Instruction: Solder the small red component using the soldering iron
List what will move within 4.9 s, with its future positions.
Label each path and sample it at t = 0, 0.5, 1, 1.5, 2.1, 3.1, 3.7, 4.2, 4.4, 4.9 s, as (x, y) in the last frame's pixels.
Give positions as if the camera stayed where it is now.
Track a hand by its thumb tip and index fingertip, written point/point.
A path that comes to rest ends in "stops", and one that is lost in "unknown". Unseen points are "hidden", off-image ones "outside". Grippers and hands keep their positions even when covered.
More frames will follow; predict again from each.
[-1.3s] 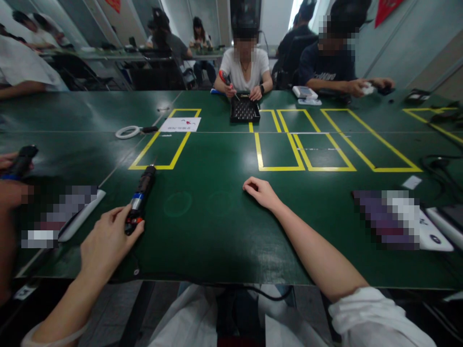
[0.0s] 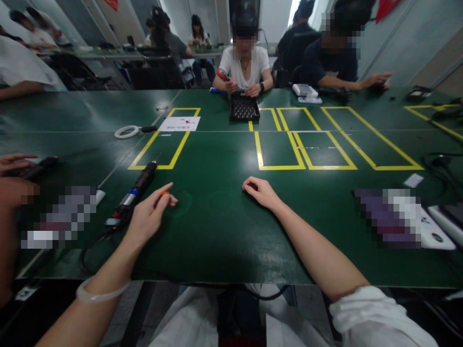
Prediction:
black corded soldering tool with blue band: (131, 196) (131, 196) (131, 196) (131, 196) (131, 196) (131, 196) (136, 192) (179, 181) (209, 175) (241, 169)
small red component: (163, 194) (242, 185) stops
left hand: (168, 196)/(170, 184) (245, 188)/(246, 171) (243, 188)/(241, 185) (243, 190)/(240, 186) (239, 183)/(231, 193) (127, 189)/(134, 186) (138, 217)/(131, 193) (184, 206)/(178, 181) (212, 202)/(209, 176) (242, 195)/(242, 169)

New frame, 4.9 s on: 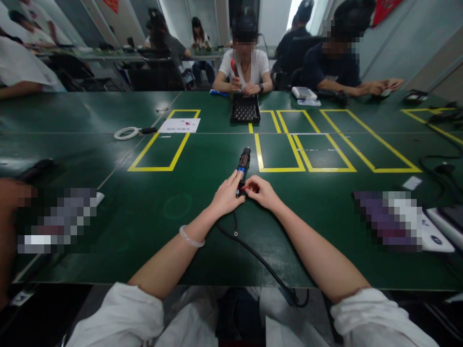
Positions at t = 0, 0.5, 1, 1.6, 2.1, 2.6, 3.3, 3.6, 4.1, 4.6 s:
black corded soldering tool with blue band: (242, 172) (241, 172) (242, 171) (236, 173) (167, 189) (151, 193) (121, 200) stops
small red component: (244, 188) (241, 188) (243, 187) (234, 191) (163, 211) (181, 206) (208, 198) (221, 194) (243, 186) (244, 185)
left hand: (243, 197)/(243, 172) (244, 195)/(240, 173) (248, 191)/(241, 173) (237, 193)/(233, 174) (166, 211)/(159, 193) unknown

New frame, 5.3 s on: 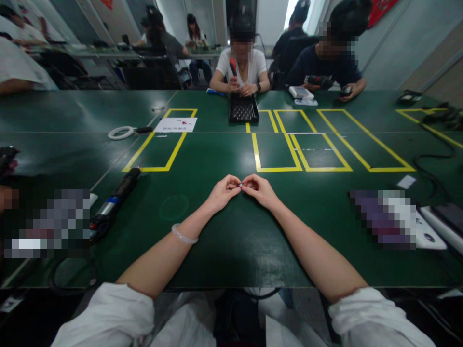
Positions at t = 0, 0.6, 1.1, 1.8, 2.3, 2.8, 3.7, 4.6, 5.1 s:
black corded soldering tool with blue band: (114, 201) (114, 201) (114, 201) (114, 201) (114, 201) (114, 201) (182, 187) (237, 173) (237, 173)
left hand: (243, 190)/(240, 185) (242, 188)/(239, 185) (239, 185)/(237, 187) (237, 183)/(239, 183) (224, 188)/(227, 180) (118, 218)/(112, 201) (186, 214)/(179, 188) (238, 199)/(234, 175) (239, 197)/(234, 175)

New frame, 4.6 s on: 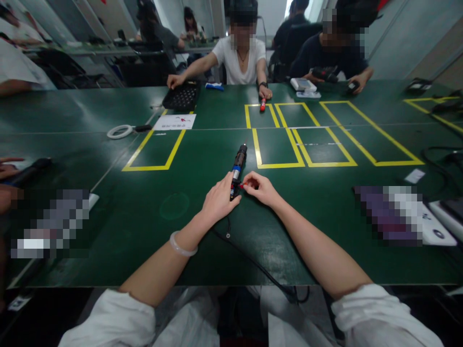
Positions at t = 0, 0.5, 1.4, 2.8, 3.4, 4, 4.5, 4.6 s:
black corded soldering tool with blue band: (237, 171) (236, 170) (236, 170) (103, 197) stops
small red component: (242, 186) (238, 188) (237, 187) (104, 218) (174, 194) (239, 186) stops
left hand: (239, 196)/(233, 172) (239, 195)/(234, 173) (239, 190)/(234, 172) (111, 218)/(101, 200) (176, 186)/(179, 185) (240, 182)/(244, 177) (242, 188)/(239, 187) (242, 187)/(239, 186)

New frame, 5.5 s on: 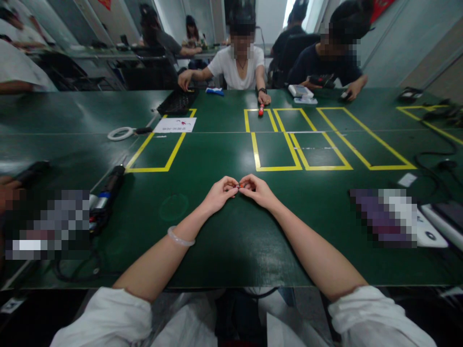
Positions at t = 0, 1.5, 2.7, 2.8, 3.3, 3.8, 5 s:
black corded soldering tool with blue band: (106, 196) (106, 196) (106, 196) (106, 196) (102, 197) hidden (236, 172)
left hand: (241, 190)/(238, 186) (240, 192)/(237, 187) (182, 198)/(179, 183) (154, 200)/(146, 187) (115, 216)/(98, 213) unknown

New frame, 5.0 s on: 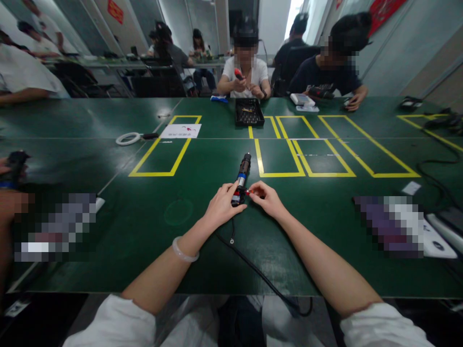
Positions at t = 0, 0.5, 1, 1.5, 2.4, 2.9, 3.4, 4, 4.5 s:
black corded soldering tool with blue band: (242, 178) (244, 177) (244, 177) (230, 181) (132, 194) (128, 193) stops
small red component: (248, 192) (244, 194) (243, 195) (228, 198) (129, 215) (123, 216) (116, 211) (233, 200) (244, 195)
left hand: (245, 206)/(240, 182) (245, 205)/(241, 181) (245, 199)/(241, 180) (230, 201)/(226, 181) (131, 216)/(123, 199) (125, 217)/(115, 203) (122, 213)/(117, 215) (237, 195)/(240, 186) (243, 190)/(246, 187)

